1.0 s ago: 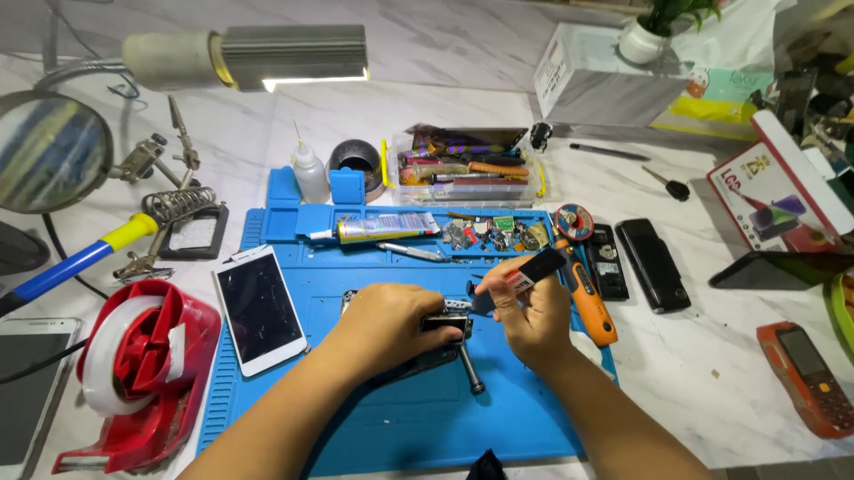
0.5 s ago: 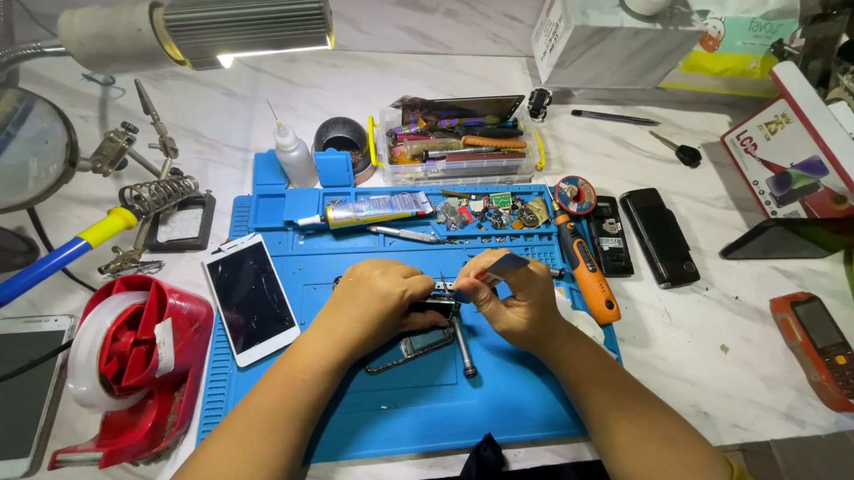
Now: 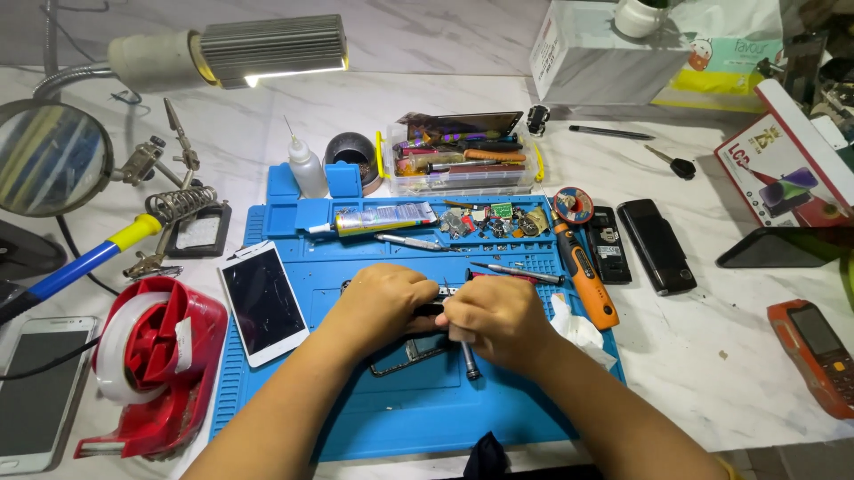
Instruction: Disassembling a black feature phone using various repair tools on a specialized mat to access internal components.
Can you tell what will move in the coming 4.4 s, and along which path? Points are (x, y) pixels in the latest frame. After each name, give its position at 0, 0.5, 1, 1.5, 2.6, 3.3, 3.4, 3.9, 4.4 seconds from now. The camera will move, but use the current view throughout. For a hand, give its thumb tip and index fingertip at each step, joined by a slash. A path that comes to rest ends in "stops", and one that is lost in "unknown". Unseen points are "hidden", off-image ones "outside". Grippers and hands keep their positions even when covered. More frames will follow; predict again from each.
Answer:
flat metal opening tool with label: (460, 327) (485, 271) (490, 253) (514, 274) (506, 319) (526, 269) (524, 265) (527, 259) (535, 269)
feature phone circuit board with screen: (427, 309) (432, 306) (429, 307) (423, 282) (426, 303) (427, 298) (428, 299) (425, 295) (422, 290)
left hand: (442, 320)/(427, 304) (442, 320)/(425, 302) (444, 318)/(421, 304) (445, 287)/(402, 292) (456, 308)/(394, 318) (422, 278)/(398, 311) (421, 274)/(403, 311) (447, 285)/(419, 294) (427, 267)/(433, 263)
right hand: (441, 321)/(443, 318) (457, 273)/(465, 277) (471, 251)/(475, 254) (486, 275)/(488, 272) (474, 310)/(489, 303) (480, 274)/(492, 279) (478, 269)/(490, 275) (487, 264)/(496, 261) (486, 265)/(499, 259)

